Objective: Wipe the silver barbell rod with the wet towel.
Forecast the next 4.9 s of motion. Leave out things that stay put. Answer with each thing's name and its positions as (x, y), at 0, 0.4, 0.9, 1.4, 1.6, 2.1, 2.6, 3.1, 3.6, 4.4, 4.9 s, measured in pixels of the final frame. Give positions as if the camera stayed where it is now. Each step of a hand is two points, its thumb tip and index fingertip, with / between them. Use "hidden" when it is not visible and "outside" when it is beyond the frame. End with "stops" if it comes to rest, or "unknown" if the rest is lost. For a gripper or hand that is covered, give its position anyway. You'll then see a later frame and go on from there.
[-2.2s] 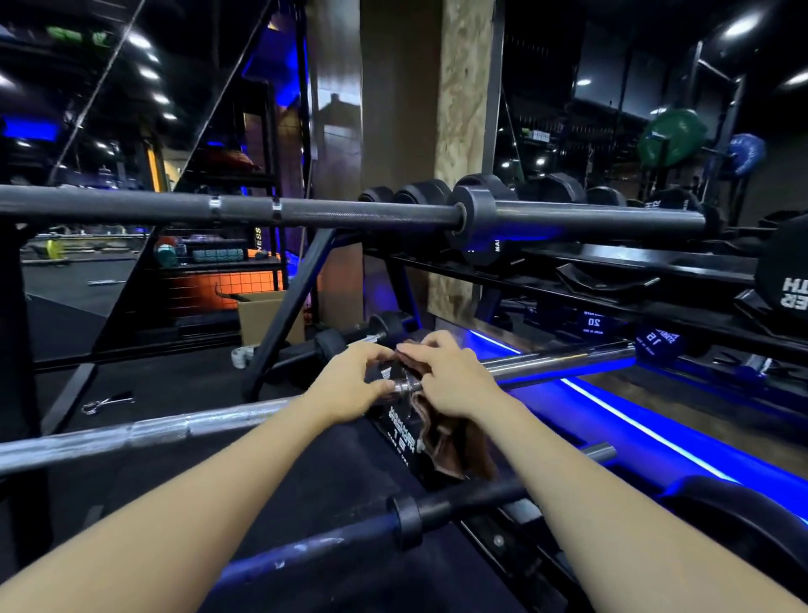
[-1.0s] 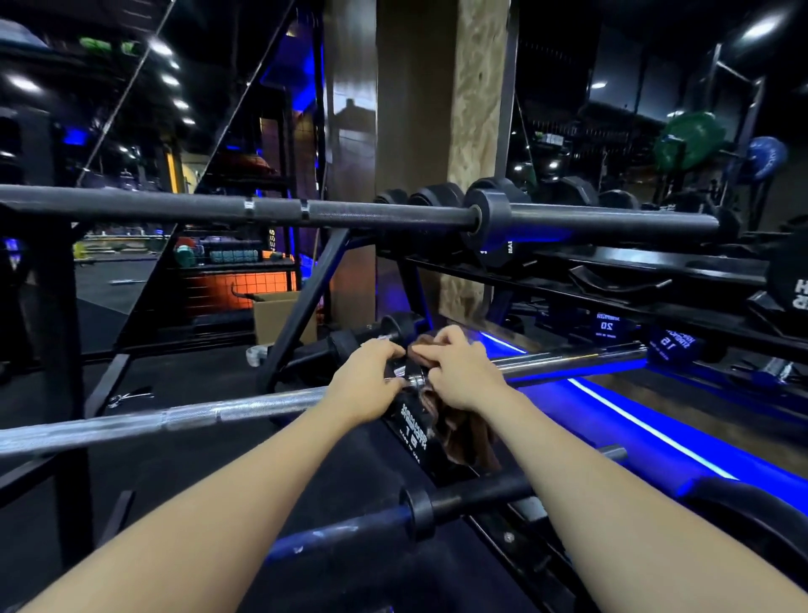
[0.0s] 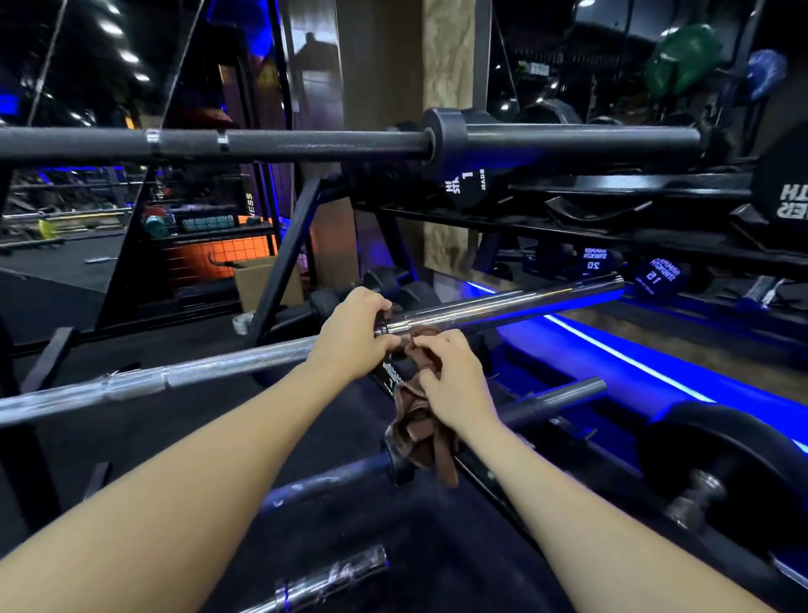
brown towel: (423, 417) (449, 388) (487, 398) (486, 441) (470, 451) (476, 475) (492, 539) (461, 529) (427, 480) (433, 480) (438, 521)
left hand: (399, 334)/(388, 301) (400, 332)/(388, 302) (500, 393)/(483, 372) (429, 339)/(441, 340) (442, 344)/(456, 341) (406, 334)/(413, 350) (446, 517)/(421, 500) (453, 440)/(464, 453) (396, 359)/(429, 395) (333, 381)/(352, 399) (323, 439)/(322, 395)
right hand: (427, 369)/(410, 340) (465, 347)/(458, 324) (499, 328)/(498, 313) (536, 444)/(506, 404) (499, 461)/(475, 418) (503, 398)/(496, 411) (476, 344)/(464, 356) (499, 387)/(503, 393) (494, 585)/(499, 606) (516, 454)/(512, 444) (514, 454)/(529, 448)

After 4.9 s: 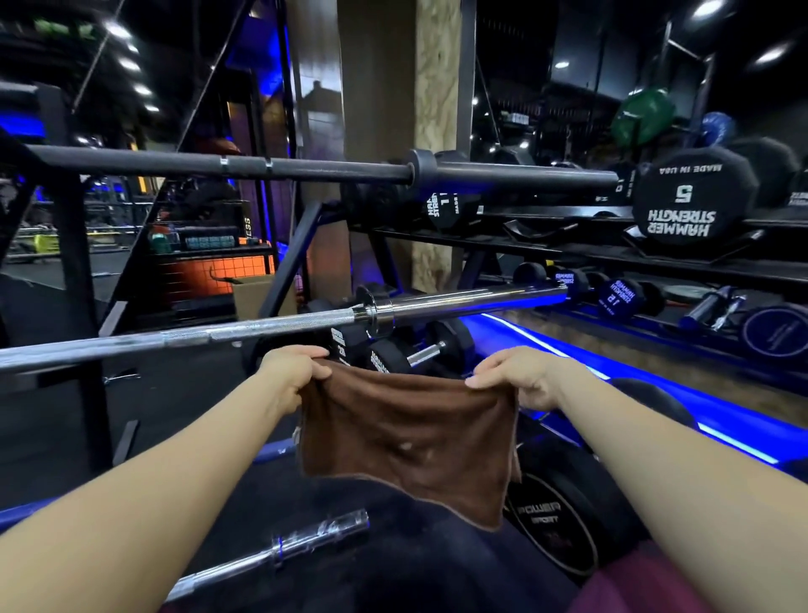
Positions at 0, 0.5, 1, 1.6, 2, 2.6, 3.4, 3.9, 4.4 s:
brown towel: (408, 436) (408, 404) (424, 423) (420, 385) (432, 404) (440, 329) (401, 299) (432, 299) (500, 292)
left hand: (326, 380)/(327, 350) (336, 355)/(320, 372) (425, 332)/(429, 359) (390, 322)/(403, 335) (411, 391)/(408, 352) (437, 333)/(416, 315) (391, 322)/(375, 293) (388, 326)/(372, 296) (462, 312)/(452, 282)
right hand: (463, 389)/(473, 383) (472, 363)/(475, 377) (422, 346)/(419, 350) (430, 362)/(429, 361) (445, 388)/(452, 361) (466, 299)/(482, 289) (402, 313)/(403, 268) (429, 319)/(417, 280) (493, 335)/(490, 287)

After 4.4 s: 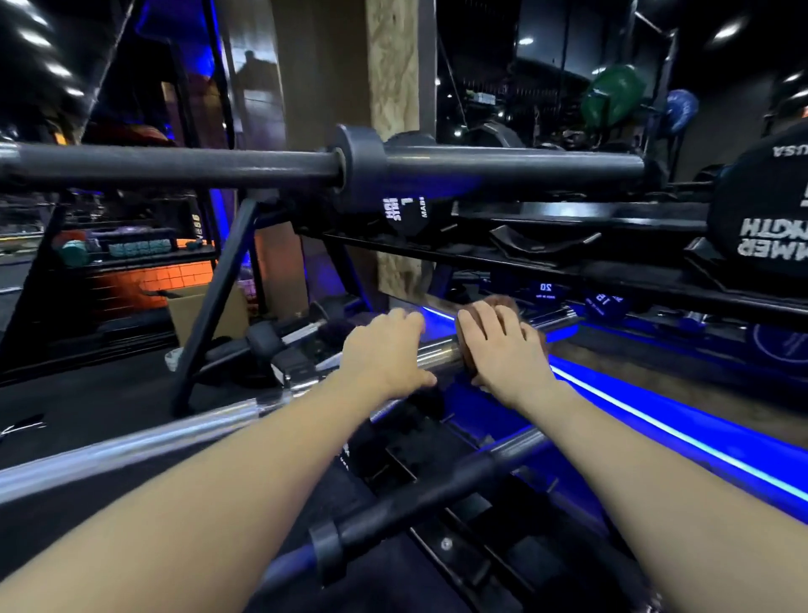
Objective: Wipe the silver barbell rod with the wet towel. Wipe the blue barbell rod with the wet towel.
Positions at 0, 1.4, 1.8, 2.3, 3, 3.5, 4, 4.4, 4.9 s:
brown towel: (490, 331) (330, 453) (350, 509) (376, 501) (377, 514) (458, 472) (523, 439) (545, 445) (460, 496)
left hand: (438, 376)/(420, 326) (289, 430)/(302, 359) (273, 498)/(292, 427) (330, 572)/(318, 494) (336, 581)/(327, 513) (421, 496)/(405, 466) (447, 507)/(439, 470) (452, 515)/(438, 469) (404, 507)/(405, 469)
right hand: (483, 395)/(475, 324) (307, 482)/(347, 404) (352, 560)/(352, 467) (368, 541)/(379, 465) (387, 532)/(357, 481) (470, 497)/(439, 446) (529, 460)/(504, 417) (545, 461)/(540, 411) (458, 501)/(451, 455)

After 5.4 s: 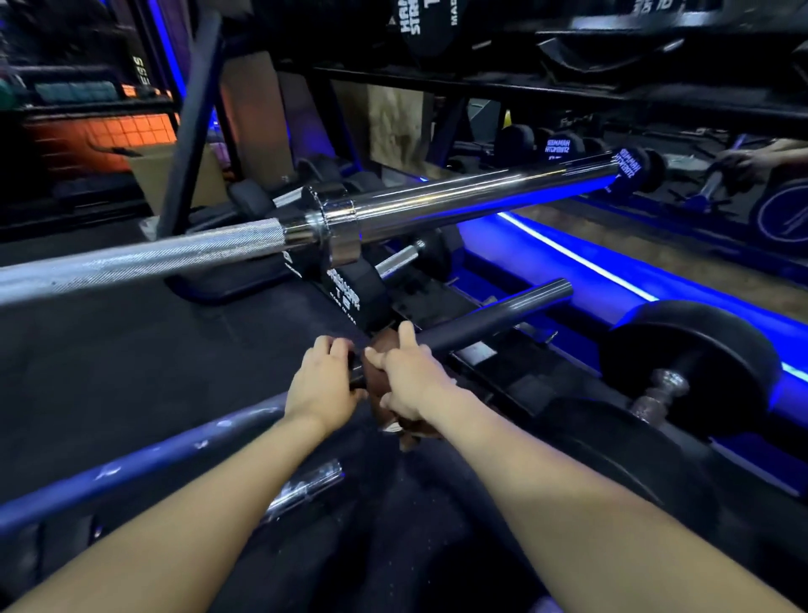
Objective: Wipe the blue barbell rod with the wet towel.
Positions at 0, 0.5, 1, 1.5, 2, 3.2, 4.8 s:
brown towel: (385, 382) (379, 347) (448, 329) (520, 303) (562, 301) (383, 391) (501, 309)
left hand: (367, 391)/(351, 345) (362, 372)/(355, 358) (398, 347)/(391, 317) (488, 326)/(481, 303) (493, 329)/(484, 303) (367, 381)/(349, 343) (464, 328)/(460, 306)
right hand: (389, 391)/(369, 348) (380, 357)/(366, 331) (459, 341)/(435, 307) (527, 312)/(512, 284) (566, 309)/(563, 276) (388, 397)/(381, 355) (504, 317)/(493, 294)

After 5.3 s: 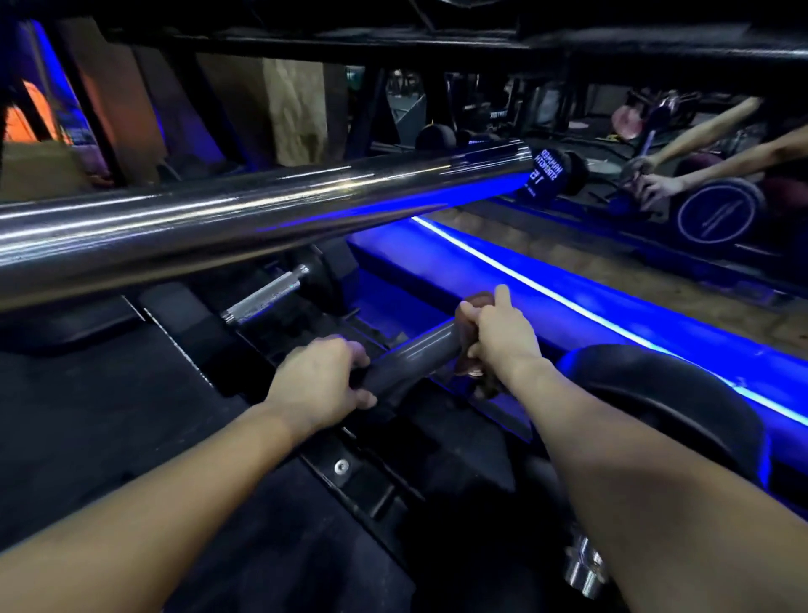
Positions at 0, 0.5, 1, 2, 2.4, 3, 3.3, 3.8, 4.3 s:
brown towel: (473, 339) (385, 414) (236, 541) (320, 419) (416, 366) (455, 368) (387, 400) (233, 508) (175, 512)
left hand: (378, 393)/(370, 355) (345, 399)/(346, 362) (140, 558)/(140, 454) (230, 443)/(234, 399) (345, 406)/(339, 363) (368, 400)/(366, 359) (311, 419)/(319, 370) (155, 542)/(150, 451) (141, 503)/(143, 456)

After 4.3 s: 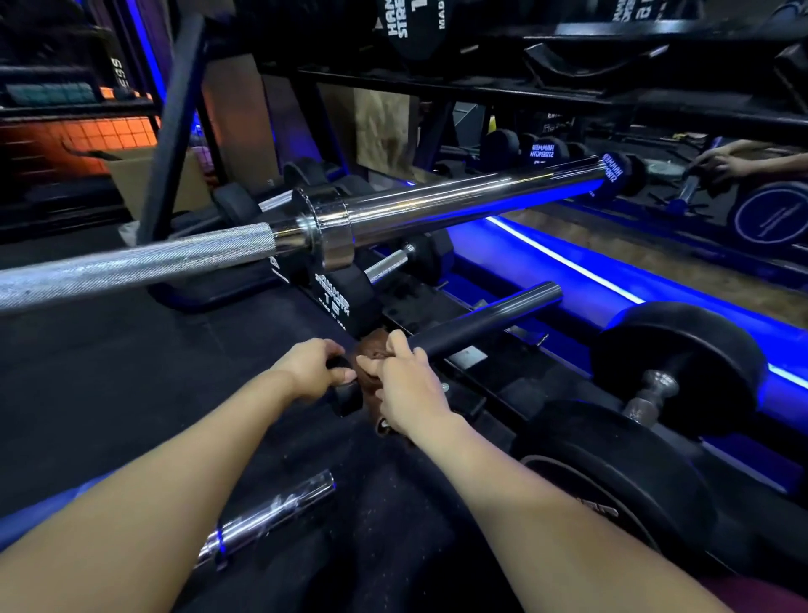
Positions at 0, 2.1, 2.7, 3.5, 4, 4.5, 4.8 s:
brown towel: (375, 377) (526, 331) (422, 398) (412, 401) (410, 363) (388, 372) (375, 376)
left hand: (351, 373)/(341, 352) (477, 329)/(484, 307) (371, 364)/(373, 329) (352, 372)/(347, 344) (400, 329)/(375, 330) (362, 356)/(370, 346) (351, 346)/(349, 335)
right hand: (373, 380)/(358, 361) (537, 309)/(534, 298) (424, 371)/(416, 345) (412, 385)/(392, 346) (415, 343)/(402, 322) (384, 396)/(391, 346) (372, 393)/(356, 331)

